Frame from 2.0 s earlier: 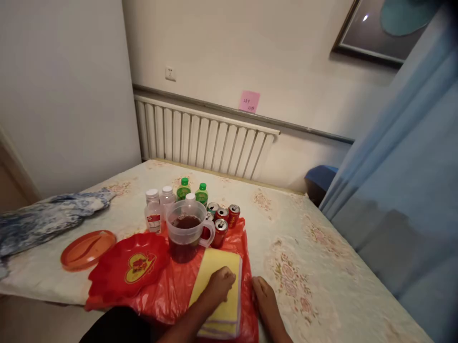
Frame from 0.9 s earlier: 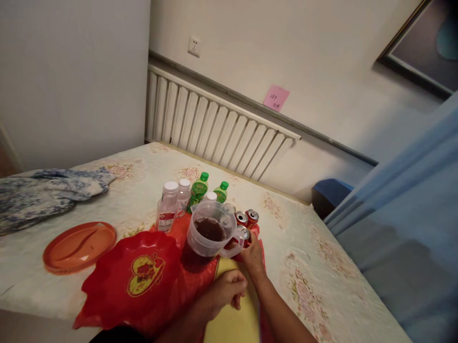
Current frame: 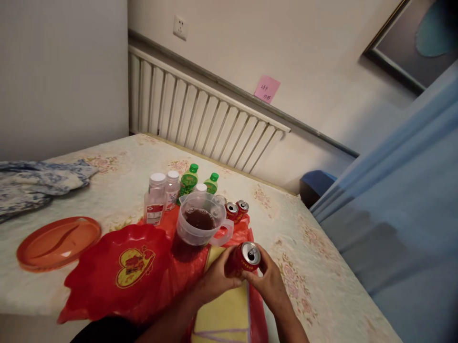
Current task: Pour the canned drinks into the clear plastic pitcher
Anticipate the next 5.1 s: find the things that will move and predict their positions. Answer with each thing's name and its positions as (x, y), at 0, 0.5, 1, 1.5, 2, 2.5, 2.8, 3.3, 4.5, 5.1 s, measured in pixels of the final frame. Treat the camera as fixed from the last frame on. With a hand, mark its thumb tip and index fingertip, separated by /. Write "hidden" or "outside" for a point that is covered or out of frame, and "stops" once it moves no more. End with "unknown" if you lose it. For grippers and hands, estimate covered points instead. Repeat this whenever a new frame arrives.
red drink can: (244, 259) (242, 264) (242, 266) (241, 267) (235, 270) (224, 277) (222, 283) (224, 292) (224, 260) (226, 258)
clear plastic pitcher: (198, 225) (198, 225) (198, 225) (198, 225) (198, 225) (198, 226) (197, 227) (195, 228) (296, 267) (286, 289)
left hand: (244, 282)/(242, 247) (240, 284)/(241, 250) (238, 284)/(241, 252) (238, 288)/(242, 252) (229, 295)/(235, 254) (220, 304)/(226, 261) (216, 315)/(224, 269) (215, 326)/(224, 276) (219, 286)/(225, 249) (220, 282)/(225, 245)
right hand: (243, 271)/(249, 243) (252, 257)/(247, 248) (251, 256)/(246, 251) (250, 256)/(245, 252) (253, 248)/(244, 244) (233, 224)/(221, 233) (226, 221)/(225, 240) (224, 217)/(227, 233) (346, 242)/(363, 267) (323, 258)/(337, 292)

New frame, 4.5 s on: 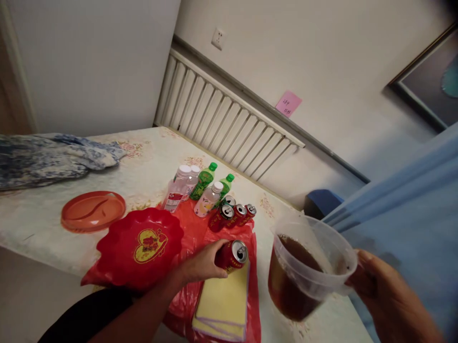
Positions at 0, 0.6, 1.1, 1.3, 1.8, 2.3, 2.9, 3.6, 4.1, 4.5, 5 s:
clear plastic pitcher: (306, 267) (292, 287) (286, 284) (285, 284) (282, 282) stops
right hand: (356, 252)/(369, 277) (330, 266)/(340, 299) (321, 262)/(332, 294) (319, 262)/(331, 294) (314, 258)/(325, 289) (306, 257)/(319, 287) stops

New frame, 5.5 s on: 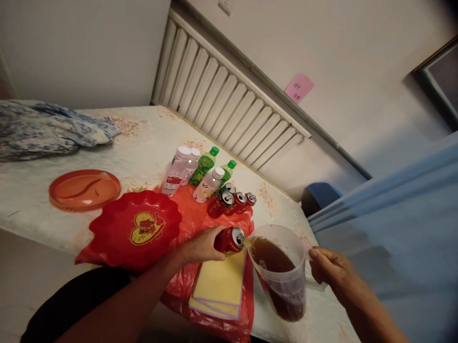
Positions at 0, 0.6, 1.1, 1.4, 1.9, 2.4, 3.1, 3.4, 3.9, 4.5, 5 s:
red drink can: (230, 240) (230, 240) (230, 241) (227, 242) (224, 265) (224, 277) (233, 264) (239, 256) (258, 274) (284, 285) (283, 283)
clear plastic pitcher: (278, 270) (277, 270) (274, 270) (273, 259) (257, 226) (222, 207) (214, 208) stops
left hand: (223, 258)/(231, 230) (223, 259)/(231, 232) (223, 259)/(231, 232) (221, 261)/(229, 232) (211, 294)/(227, 252) (209, 309)/(228, 262) (221, 290)/(235, 250) (232, 277)/(243, 244) (263, 301)/(261, 257) (284, 313)/(281, 273) (282, 311)/(276, 269)
right hand: (308, 248)/(320, 275) (306, 247)/(319, 275) (304, 250)/(313, 277) (309, 245)/(317, 270) (293, 221)/(296, 239) (256, 204)/(257, 220) (258, 220)/(252, 216) (250, 266)/(253, 245) (253, 290)/(258, 257) (289, 308)/(289, 268) (284, 302)/(287, 270)

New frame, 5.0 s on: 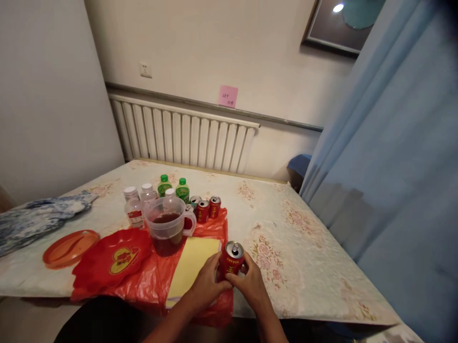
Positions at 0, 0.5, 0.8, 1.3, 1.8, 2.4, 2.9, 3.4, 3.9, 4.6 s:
red drink can: (231, 261) (245, 239) (242, 223) (234, 214) stops
left hand: (232, 283)/(228, 252) (199, 261)/(201, 255) stops
right hand: (229, 275)/(232, 249) (244, 246)/(247, 231) (241, 229)/(244, 216) (233, 220)/(236, 209) (229, 225)/(235, 217) (231, 222)/(236, 214) stops

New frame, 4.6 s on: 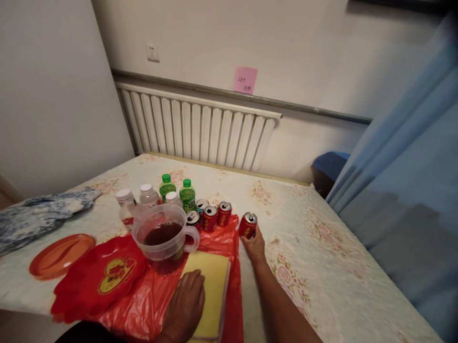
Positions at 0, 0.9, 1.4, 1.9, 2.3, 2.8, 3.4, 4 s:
red drink can: (223, 213) (223, 213) (222, 214) (224, 219) (225, 242) (215, 308) (209, 333) outside
left hand: (200, 287)/(205, 279) (198, 287)/(204, 280) (197, 289)/(204, 281) (196, 290)/(204, 283) (201, 291)/(206, 289) (187, 306)/(210, 301) (185, 327)/(202, 323) (185, 337)/(204, 325)
right hand: (244, 236)/(251, 222) (252, 245)/(256, 238) (227, 220)/(222, 202) (228, 218)/(220, 208) (234, 247)/(226, 228) outside/(223, 305) outside outside

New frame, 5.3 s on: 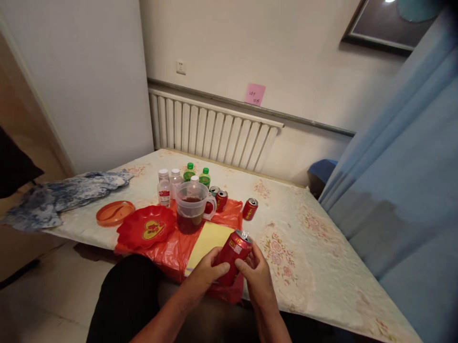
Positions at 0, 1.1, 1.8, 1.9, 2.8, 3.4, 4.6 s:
left hand: (232, 265)/(234, 252) (231, 271)/(229, 243) (229, 278)/(229, 246) (229, 279)/(229, 246) (229, 282)/(229, 248) (229, 282)/(229, 247) (234, 277)/(238, 248)
right hand: (235, 259)/(244, 236) (231, 268)/(239, 236) (233, 271)/(239, 239) (233, 271)/(238, 240) (233, 273)/(237, 242) (233, 273)/(237, 242) (240, 268)/(240, 240)

